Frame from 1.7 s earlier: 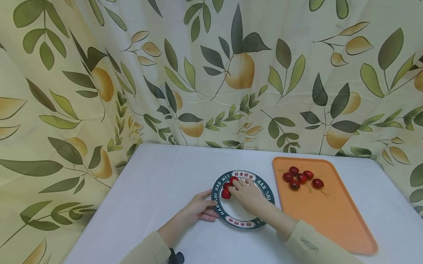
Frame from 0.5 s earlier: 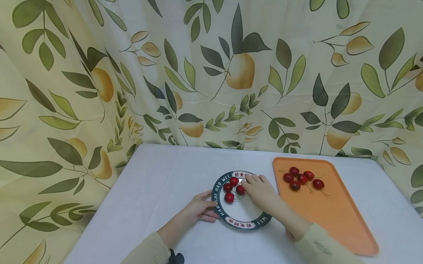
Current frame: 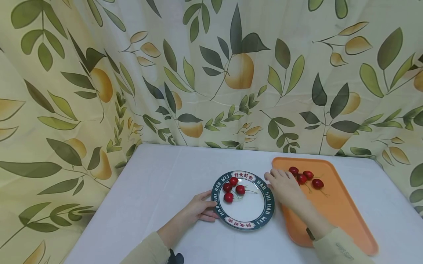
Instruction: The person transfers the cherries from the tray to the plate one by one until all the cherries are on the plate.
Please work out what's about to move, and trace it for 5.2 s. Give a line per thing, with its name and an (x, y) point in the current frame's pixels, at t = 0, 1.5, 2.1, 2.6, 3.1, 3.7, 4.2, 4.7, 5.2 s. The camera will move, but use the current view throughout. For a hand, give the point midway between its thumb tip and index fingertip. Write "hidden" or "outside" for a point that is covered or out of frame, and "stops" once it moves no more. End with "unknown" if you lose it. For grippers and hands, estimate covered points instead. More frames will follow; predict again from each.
dark red cherry: (317, 184) (317, 184) (317, 184) (317, 183) (316, 183) (311, 168) (291, 162) (270, 166) (254, 171)
right hand: (274, 183) (330, 186) (332, 188) (332, 188) (333, 187) (327, 176) (308, 170) (287, 174) (273, 178)

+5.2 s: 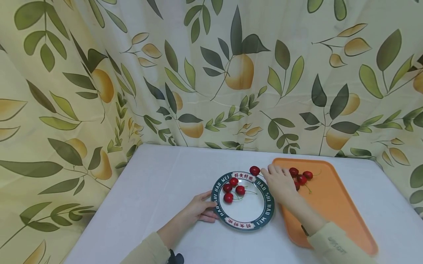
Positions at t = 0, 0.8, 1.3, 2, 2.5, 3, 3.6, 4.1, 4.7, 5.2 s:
dark red cherry: (254, 171) (246, 178) (244, 181) (245, 182) stops
right hand: (273, 178) (263, 184) (262, 185) (262, 185) (264, 183) (279, 180) (305, 176) (319, 174) (324, 176) (324, 175)

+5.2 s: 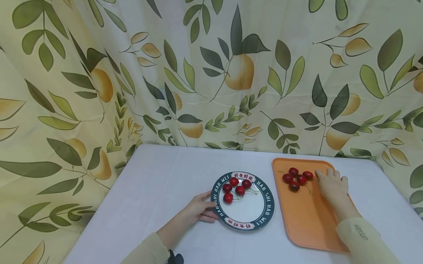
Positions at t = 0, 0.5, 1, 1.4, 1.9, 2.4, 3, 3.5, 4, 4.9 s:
red cherry: (308, 175) (308, 175) (306, 168) (295, 162) (277, 162) (264, 170) (256, 183) (252, 188) (250, 192) (250, 197)
right hand: (324, 175) (324, 176) (319, 172) (308, 166) (291, 168) (279, 175) (271, 188) (267, 192) (264, 195) (269, 190)

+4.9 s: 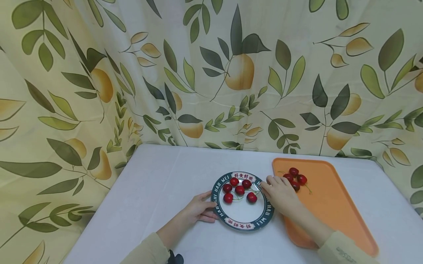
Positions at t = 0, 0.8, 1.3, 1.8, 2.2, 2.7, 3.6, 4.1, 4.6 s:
red cherry: (302, 180) (302, 180) (302, 180) (302, 180) (301, 181) (301, 181) (300, 182) (297, 176) (285, 169)
right hand: (269, 190) (298, 178) (310, 180) (315, 183) (316, 185) (317, 184) (318, 187) (315, 180) (305, 177)

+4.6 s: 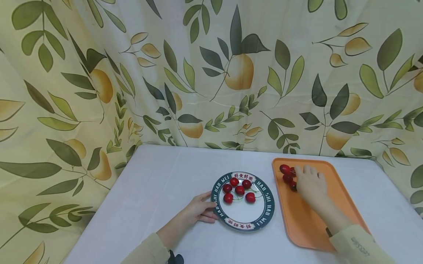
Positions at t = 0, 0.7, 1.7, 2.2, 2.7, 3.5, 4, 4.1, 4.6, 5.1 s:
red cherry: (285, 169) (258, 179) (236, 199) (233, 207) stops
right hand: (305, 177) (278, 186) (256, 205) (253, 208) (253, 210) (270, 182) (293, 173) (297, 174) (306, 172) (307, 175)

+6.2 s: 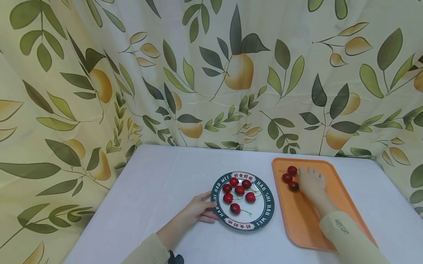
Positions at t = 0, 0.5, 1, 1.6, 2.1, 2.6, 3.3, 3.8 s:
dark red cherry: (292, 170) (287, 164) (272, 167) (257, 183) (254, 188) stops
right hand: (308, 174) (302, 170) (288, 174) (272, 185) (269, 190) (269, 191) (276, 183) (293, 176)

